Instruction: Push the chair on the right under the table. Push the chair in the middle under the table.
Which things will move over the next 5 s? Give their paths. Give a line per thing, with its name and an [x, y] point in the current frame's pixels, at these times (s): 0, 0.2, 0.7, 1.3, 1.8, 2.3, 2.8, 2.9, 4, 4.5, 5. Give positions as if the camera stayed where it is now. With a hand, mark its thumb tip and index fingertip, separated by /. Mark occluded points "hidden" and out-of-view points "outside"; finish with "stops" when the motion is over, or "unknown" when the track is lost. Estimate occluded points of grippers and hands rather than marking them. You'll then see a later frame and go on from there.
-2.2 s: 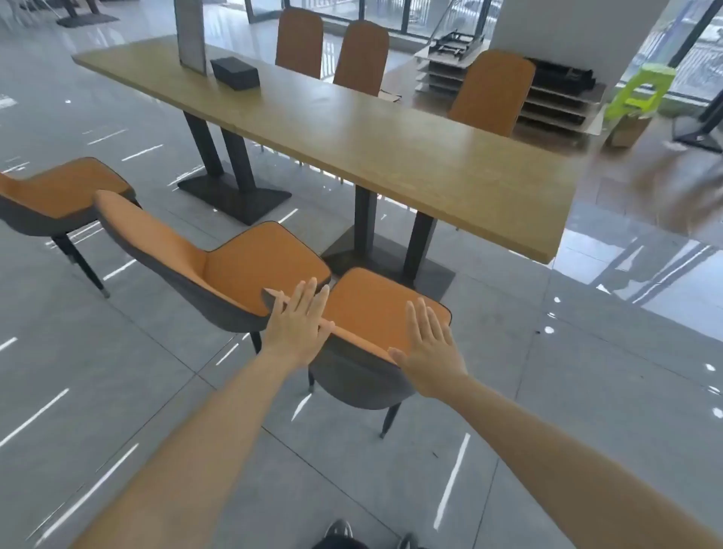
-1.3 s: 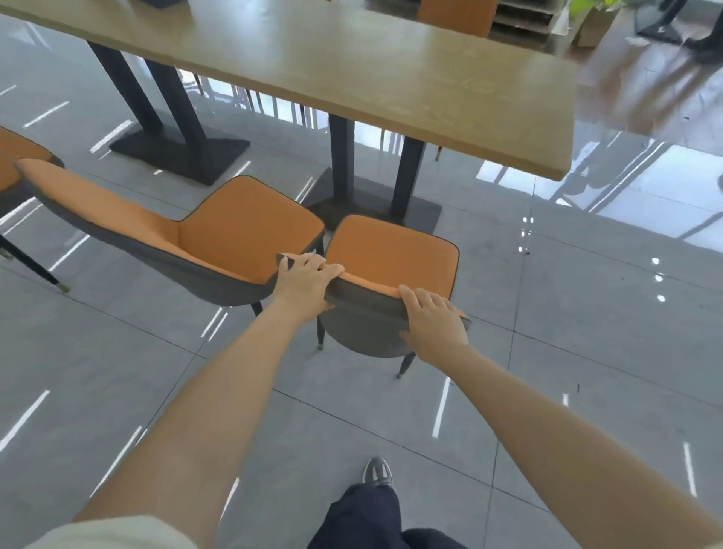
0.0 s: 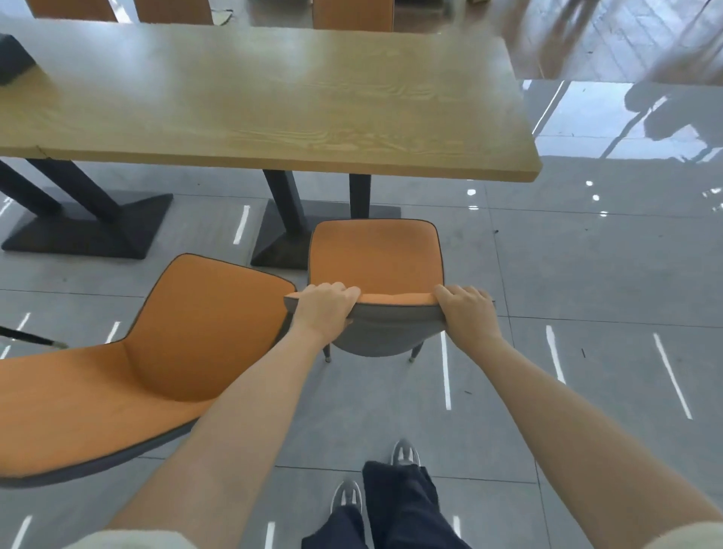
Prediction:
orange and grey chair: [376, 292] [382, 277] [385, 261] [384, 267] [370, 274] [368, 272] [379, 275] stops
orange and grey chair: [152, 368] [152, 368] [152, 368] [152, 368] [152, 368] [152, 368] [152, 368] [152, 368] [152, 368] [156, 355] [166, 350]
left hand: [350, 310]/[349, 296] [359, 294]/[357, 278] [362, 266]/[364, 254] [362, 280]/[365, 265] [326, 284]/[336, 272] [320, 298]/[312, 253] [234, 334]/[208, 280] [211, 350]/[180, 293] outside outside outside
right hand: [454, 312]/[444, 306] [459, 282]/[450, 281] [457, 255]/[446, 253] [453, 268]/[445, 264] [420, 287]/[414, 281] [392, 297]/[406, 273] [297, 338]/[318, 278] [279, 355]/[300, 292] outside outside/[21, 427] [35, 461]/[44, 435]

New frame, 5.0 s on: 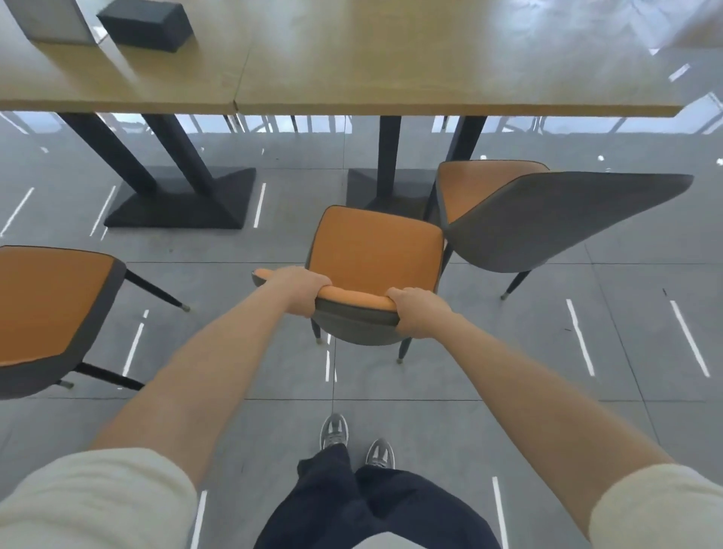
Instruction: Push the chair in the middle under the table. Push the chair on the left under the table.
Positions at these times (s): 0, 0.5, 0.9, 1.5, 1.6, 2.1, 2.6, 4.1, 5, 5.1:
orange and grey chair: [367, 277] [367, 267] [371, 246] [373, 210] [373, 207] [372, 201] [370, 200] [336, 205] stops
left hand: [307, 302]/[327, 298] [313, 282]/[331, 278] [331, 247]/[345, 247] [346, 193]/[358, 196] [348, 188]/[359, 192] [340, 175]/[355, 179] [341, 191]/[343, 158] outside outside outside
right hand: [399, 322]/[389, 308] [403, 298]/[389, 291] [416, 259]/[401, 252] [425, 202]/[399, 193] [426, 197]/[400, 188] [420, 189]/[394, 179] [408, 187]/[404, 162] outside outside outside

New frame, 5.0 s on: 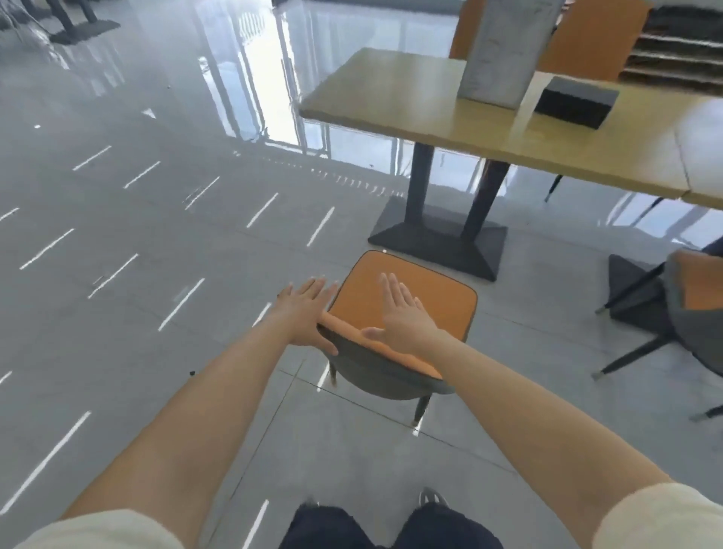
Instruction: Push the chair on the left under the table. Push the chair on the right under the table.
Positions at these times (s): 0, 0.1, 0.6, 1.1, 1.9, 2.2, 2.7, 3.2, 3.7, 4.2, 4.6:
orange and grey chair: [393, 331] [393, 331] [398, 331] [402, 321] [421, 271] [425, 256] [422, 248] [422, 240] [437, 233] stops
left hand: [338, 351]/[335, 278] [326, 354]/[334, 282] [322, 332]/[345, 320] [340, 314]/[359, 305] [404, 233]/[417, 225] [411, 207]/[422, 202] [396, 191]/[408, 186] [395, 191]/[398, 170] [335, 162]/[329, 137] [246, 108]/[239, 85] [238, 82]/[234, 63]
right hand: [360, 331]/[380, 273] [352, 330]/[380, 277] [406, 377]/[407, 339] [431, 345]/[414, 327] [481, 241]/[464, 232] [482, 215]/[469, 206] [462, 203]/[449, 197] [442, 200]/[455, 188] [370, 167]/[385, 135] [264, 112]/[277, 82] [250, 84]/[261, 59]

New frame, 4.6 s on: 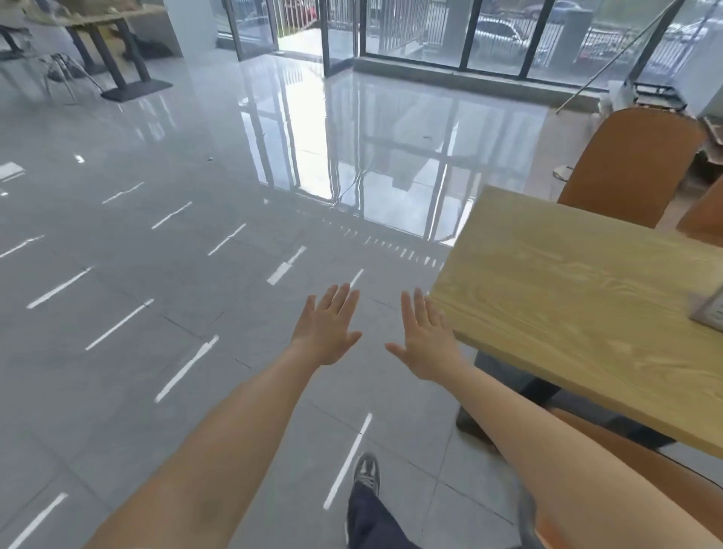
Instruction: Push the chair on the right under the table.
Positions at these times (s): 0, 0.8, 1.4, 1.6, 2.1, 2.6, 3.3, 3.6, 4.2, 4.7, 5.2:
orange and grey chair: [633, 166] [633, 166] [633, 166] [633, 166] [633, 166] [633, 166] [633, 166] [633, 166] [634, 183] [627, 204] [617, 230]
left hand: [359, 326]/[353, 284] [364, 146]/[367, 126] [451, 105]/[459, 91] [487, 92]/[498, 78] [570, 87]/[587, 77] [664, 98]/[691, 89] [701, 120]/[722, 123] [676, 118]/[690, 125] [668, 136]/[665, 141] [669, 148]/[666, 153] [671, 167]/[668, 172]
right hand: [385, 338]/[407, 289] [382, 159]/[402, 135] [463, 113]/[485, 97] [498, 98]/[521, 84] [575, 94]/[603, 84] [658, 104]/[689, 99] [701, 90]/[694, 116] [660, 116]/[656, 120] [630, 124]/[635, 131] [629, 136]/[633, 142] [629, 152]/[635, 158]

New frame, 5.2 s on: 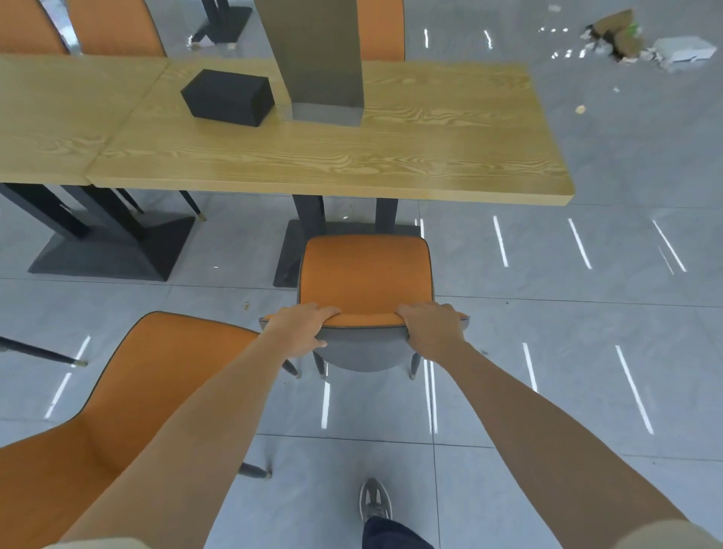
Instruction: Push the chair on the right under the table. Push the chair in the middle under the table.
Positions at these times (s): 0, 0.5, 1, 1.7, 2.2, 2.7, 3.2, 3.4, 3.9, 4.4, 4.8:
orange and grey chair: [366, 308] [360, 300] [354, 295] [370, 301] stops
orange and grey chair: [119, 430] [119, 430] [119, 430] [119, 430] [131, 430] [154, 418] [179, 362] [194, 327] [214, 285] [208, 283] [193, 282]
left hand: [328, 338]/[341, 305] [308, 324]/[320, 295] [245, 331]/[245, 288] outside outside outside outside [2, 375]/[31, 341] [65, 294]/[91, 268] [41, 296]/[60, 267] outside
right hand: [417, 324]/[402, 317] [394, 317]/[380, 311] [341, 331]/[343, 291] outside outside outside [33, 457]/[32, 434] [84, 383]/[77, 364] [137, 297]/[135, 272] [109, 303]/[121, 278] outside

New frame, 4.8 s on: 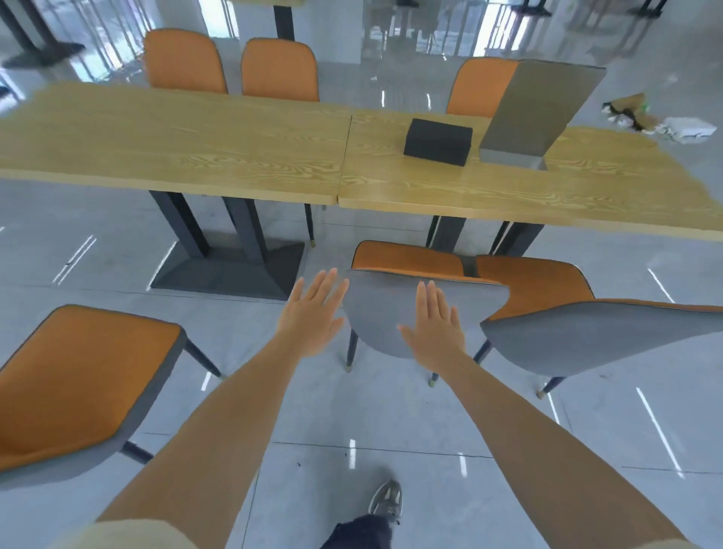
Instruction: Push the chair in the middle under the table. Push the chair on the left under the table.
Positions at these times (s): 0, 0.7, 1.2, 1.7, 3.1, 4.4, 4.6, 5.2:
orange and grey chair: [79, 396] [79, 396] [79, 396] [79, 396] [105, 379] [168, 280] stops
left hand: [341, 312]/[342, 272] outside outside outside outside outside/[14, 239] outside/[13, 240] outside/[4, 252]
right hand: [401, 319]/[424, 281] outside outside outside outside [55, 247]/[49, 243] [57, 248]/[50, 244] [52, 264]/[50, 256]

